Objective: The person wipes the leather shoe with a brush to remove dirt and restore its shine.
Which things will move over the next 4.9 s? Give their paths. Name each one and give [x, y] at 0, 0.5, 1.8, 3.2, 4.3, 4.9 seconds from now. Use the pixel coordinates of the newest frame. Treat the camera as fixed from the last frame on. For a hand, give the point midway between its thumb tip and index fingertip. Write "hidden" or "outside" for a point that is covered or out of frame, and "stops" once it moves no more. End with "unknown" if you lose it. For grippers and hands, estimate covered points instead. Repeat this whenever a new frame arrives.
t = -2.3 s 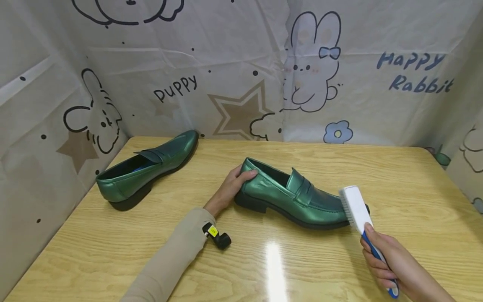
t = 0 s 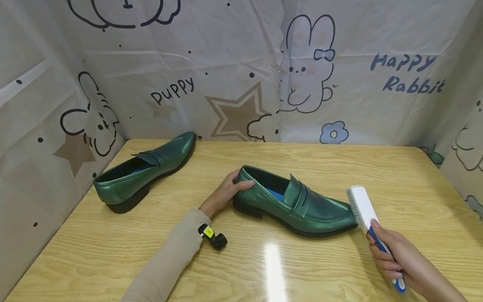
white and blue shoe brush: [371, 226] [370, 240] [357, 213] [355, 225] [347, 214] [351, 221]
right hand: [361, 232] [361, 246] [345, 206] [343, 218] [333, 208] [337, 215]

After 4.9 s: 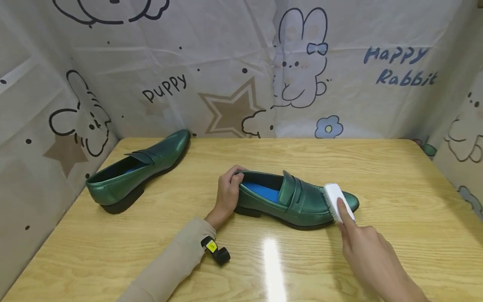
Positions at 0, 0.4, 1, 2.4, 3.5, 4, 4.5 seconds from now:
white and blue shoe brush: [345, 216] [343, 200] [336, 207] [328, 200] [326, 198] [332, 214] [323, 201]
right hand: [332, 210] [329, 194] [324, 200] [316, 194] [315, 194] [320, 210] [312, 195]

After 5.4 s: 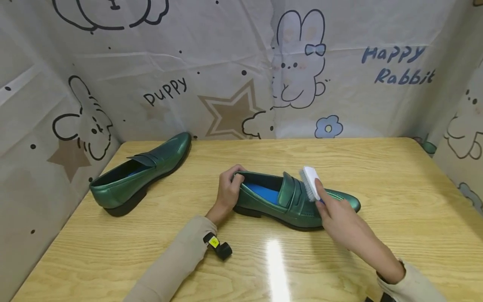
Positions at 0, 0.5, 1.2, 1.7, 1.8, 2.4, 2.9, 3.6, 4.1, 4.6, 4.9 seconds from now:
green leather loafer: [292, 201] [292, 202] [292, 203] [291, 201] [291, 201] [292, 200] [291, 199] [291, 199] [291, 197] [294, 187] [297, 190]
white and blue shoe brush: [318, 195] [323, 212] [318, 208] [309, 208] [304, 194] [304, 221] [302, 189] [300, 194] [298, 221] [301, 185] [303, 181]
left hand: [240, 175] [240, 175] [240, 175] [240, 176] [240, 177] [240, 176] [241, 174] [237, 179] [233, 185] stops
right hand: [309, 188] [314, 202] [309, 201] [298, 204] [295, 193] [292, 218] [292, 190] [291, 194] [291, 224] [295, 193] [297, 190]

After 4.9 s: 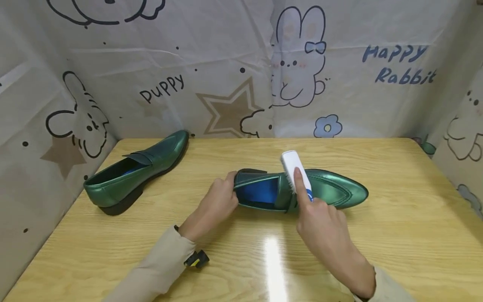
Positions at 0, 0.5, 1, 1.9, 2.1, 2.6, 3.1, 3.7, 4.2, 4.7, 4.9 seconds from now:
green leather loafer: [295, 190] [293, 211] [294, 204] [295, 208] [295, 209] [297, 213] [297, 211] [298, 204] [298, 205] [298, 210] [297, 212]
white and blue shoe brush: [301, 182] [306, 236] [297, 199] [291, 198] [290, 202] [297, 215] [298, 216] [292, 193] [303, 212] [293, 206] [299, 222]
left hand: [229, 182] [220, 208] [225, 195] [222, 196] [222, 195] [222, 197] [223, 198] [224, 198] [224, 207] [223, 210] [222, 211]
right hand: [295, 191] [296, 246] [289, 210] [284, 208] [285, 212] [289, 223] [290, 227] [285, 203] [296, 217] [287, 215] [292, 230]

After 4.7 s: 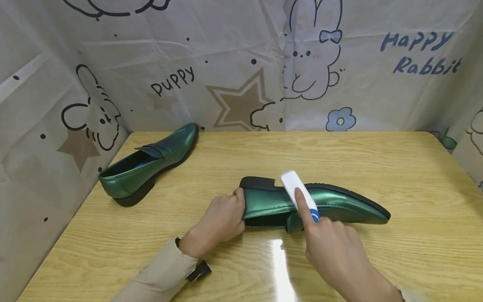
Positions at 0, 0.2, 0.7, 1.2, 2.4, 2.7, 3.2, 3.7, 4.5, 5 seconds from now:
white and blue shoe brush: [306, 201] [312, 218] [301, 193] [313, 211] [292, 199] [296, 214] [287, 203] [294, 216] [284, 211] [278, 206]
left hand: [234, 204] [233, 205] [234, 206] [237, 212] stops
right hand: [299, 210] [304, 226] [293, 203] [305, 220] [283, 206] [287, 221] [279, 209] [284, 222] [276, 217] [271, 212]

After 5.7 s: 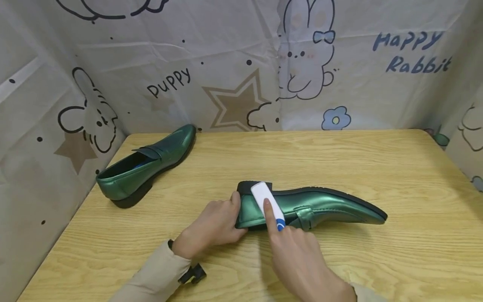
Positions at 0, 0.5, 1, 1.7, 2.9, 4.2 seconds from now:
white and blue shoe brush: [273, 211] [269, 210] [259, 204] [251, 207] [332, 218] [314, 191]
right hand: [267, 220] [262, 217] [254, 210] [246, 214] [323, 227] [307, 203]

